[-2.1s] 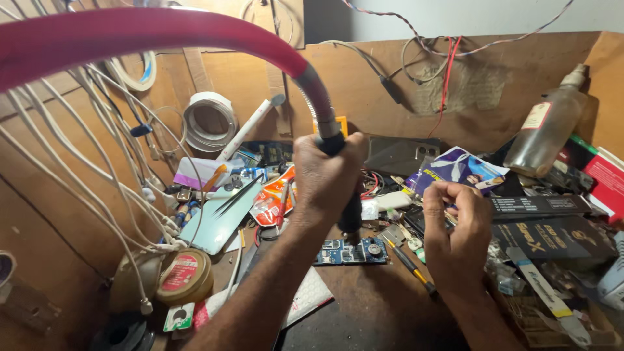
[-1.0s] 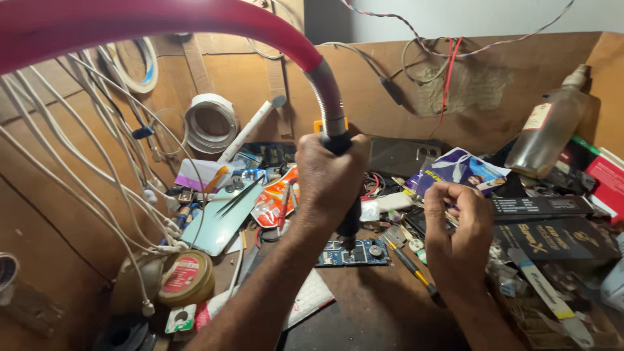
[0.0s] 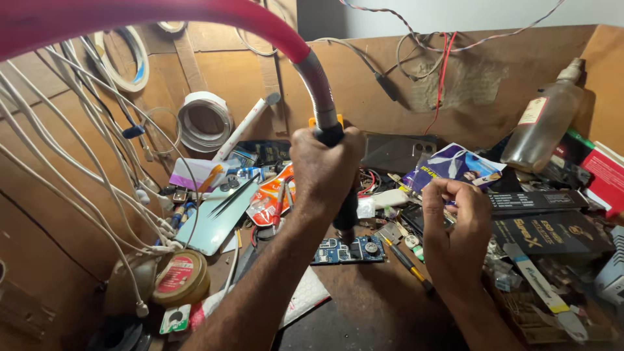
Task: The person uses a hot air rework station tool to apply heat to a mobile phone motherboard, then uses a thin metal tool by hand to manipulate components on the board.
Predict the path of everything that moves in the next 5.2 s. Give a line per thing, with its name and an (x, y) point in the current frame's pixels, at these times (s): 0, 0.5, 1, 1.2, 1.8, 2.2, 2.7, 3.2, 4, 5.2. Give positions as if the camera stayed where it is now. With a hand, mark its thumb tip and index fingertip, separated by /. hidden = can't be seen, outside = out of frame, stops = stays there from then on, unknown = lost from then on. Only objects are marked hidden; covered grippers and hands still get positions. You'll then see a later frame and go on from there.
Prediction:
black hot air gun with red hose: (338, 176) (334, 169) (334, 170) (333, 176) (319, 170) (328, 178) (335, 169) (347, 171) (337, 177) (339, 183)
left hand: (356, 134)/(359, 157) (346, 124)/(352, 148) (340, 124)/(348, 149) (345, 126)/(351, 149) (331, 123)/(334, 148) (344, 130)/(347, 153) (347, 119)/(356, 144) (357, 126)/(359, 154) (357, 126)/(357, 152) (359, 137)/(359, 160)

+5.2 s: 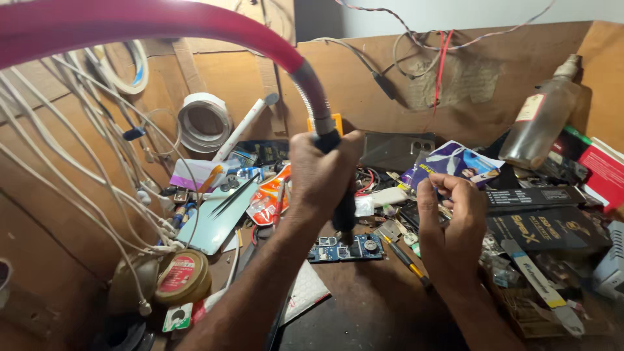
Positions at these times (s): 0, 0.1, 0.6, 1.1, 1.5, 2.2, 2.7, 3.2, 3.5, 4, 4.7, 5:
black hot air gun with red hose: (336, 180) (337, 174) (332, 178) (338, 172) (342, 176) (311, 196) (302, 278) outside hidden outside outside outside
left hand: (355, 134)/(355, 157) (352, 127)/(352, 157) (353, 130)/(354, 155) (351, 124)/(356, 155) (354, 126)/(356, 155) (329, 156)/(341, 165) (287, 320)/(273, 248) outside unknown
right hand: (422, 186)/(433, 183) (424, 188)/(432, 184) (422, 187)/(431, 184) (423, 189)/(432, 184) (425, 189)/(433, 186) (404, 225)/(357, 252) (311, 256)/(284, 290) outside unknown

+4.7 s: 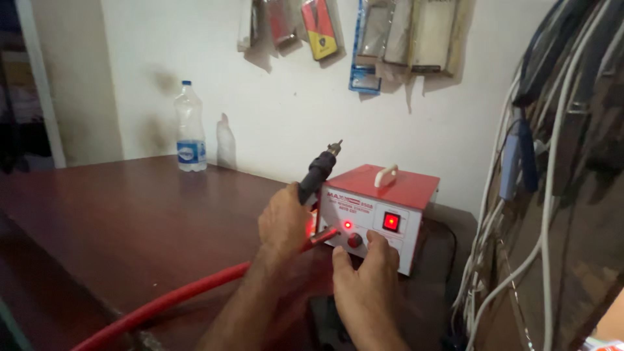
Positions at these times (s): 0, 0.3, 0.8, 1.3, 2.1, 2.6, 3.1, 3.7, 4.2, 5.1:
left hand: (307, 205)/(298, 190) (301, 203)/(296, 186) (292, 223)/(288, 191) (307, 215)/(290, 175) outside outside outside outside outside outside
right hand: (341, 251)/(373, 233) (331, 241)/(363, 228) (335, 252)/(361, 237) (334, 253)/(366, 221) outside outside outside outside outside outside

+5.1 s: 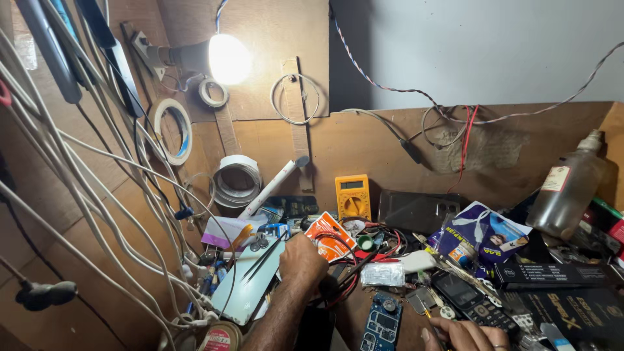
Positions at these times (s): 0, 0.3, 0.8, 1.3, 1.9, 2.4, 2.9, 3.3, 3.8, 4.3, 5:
red multimeter probe: (296, 255) (307, 257) (329, 260) (339, 281) (343, 281) (352, 282) (329, 292) (334, 293) (336, 295) stops
black multimeter probe: hidden hidden (353, 262) (357, 296) (352, 280) (374, 290) (429, 282) (426, 280) (437, 286) (438, 288) (422, 296)
small clear plastic case: (382, 275) (382, 275) (382, 275) (383, 291) (405, 254) (415, 259) stops
left hand: (317, 262)/(309, 254) (312, 232)/(306, 227) (345, 239)/(348, 250) (349, 277)/(352, 282) (361, 287)/(360, 278) (366, 293)/(361, 281) (347, 300)/(341, 292) (349, 306)/(341, 292) (354, 317)/(345, 316) (350, 317)/(342, 314) (354, 310)/(346, 305)
right hand: (422, 331)/(431, 319) (421, 337)/(425, 328) outside/(399, 314) (411, 294)/(408, 278) (420, 260)/(422, 253) (378, 316)/(373, 295) (420, 291)/(420, 292) (412, 308)/(415, 297) (415, 309)/(421, 307) (415, 311)/(420, 300) (397, 318)/(404, 309)

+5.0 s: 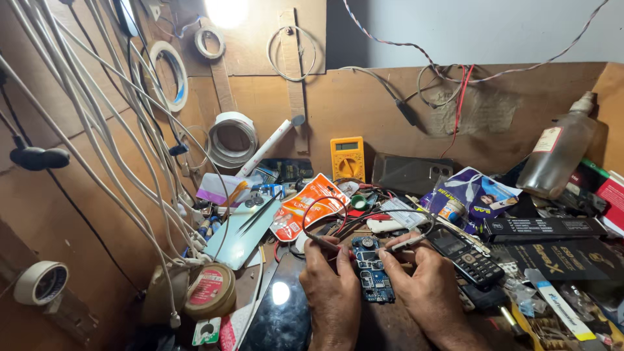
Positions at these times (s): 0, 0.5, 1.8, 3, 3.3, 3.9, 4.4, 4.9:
black multimeter probe: (407, 243) (405, 243) (419, 259) (417, 264) stops
right hand: (382, 256)/(389, 250) (380, 256)/(388, 252) (389, 276)/(392, 269) (387, 279)/(388, 274) (388, 281)/(389, 276) (387, 278)/(388, 274) stops

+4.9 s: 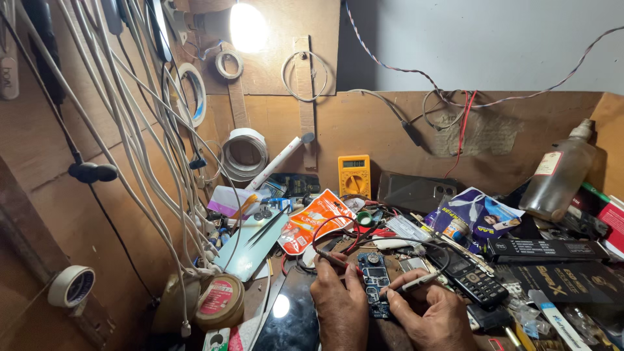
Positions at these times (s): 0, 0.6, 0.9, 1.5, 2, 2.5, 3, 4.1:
red multimeter probe: (335, 260) (334, 260) (333, 261) (333, 261) (334, 260) (334, 260) (332, 278) (333, 279)
left hand: (350, 266)/(343, 260) (349, 267)/(343, 259) (349, 267)/(341, 258) (349, 267)/(341, 258) (349, 266)/(342, 260) (349, 266)/(342, 260) (346, 281)/(337, 268) (348, 285)/(339, 272)

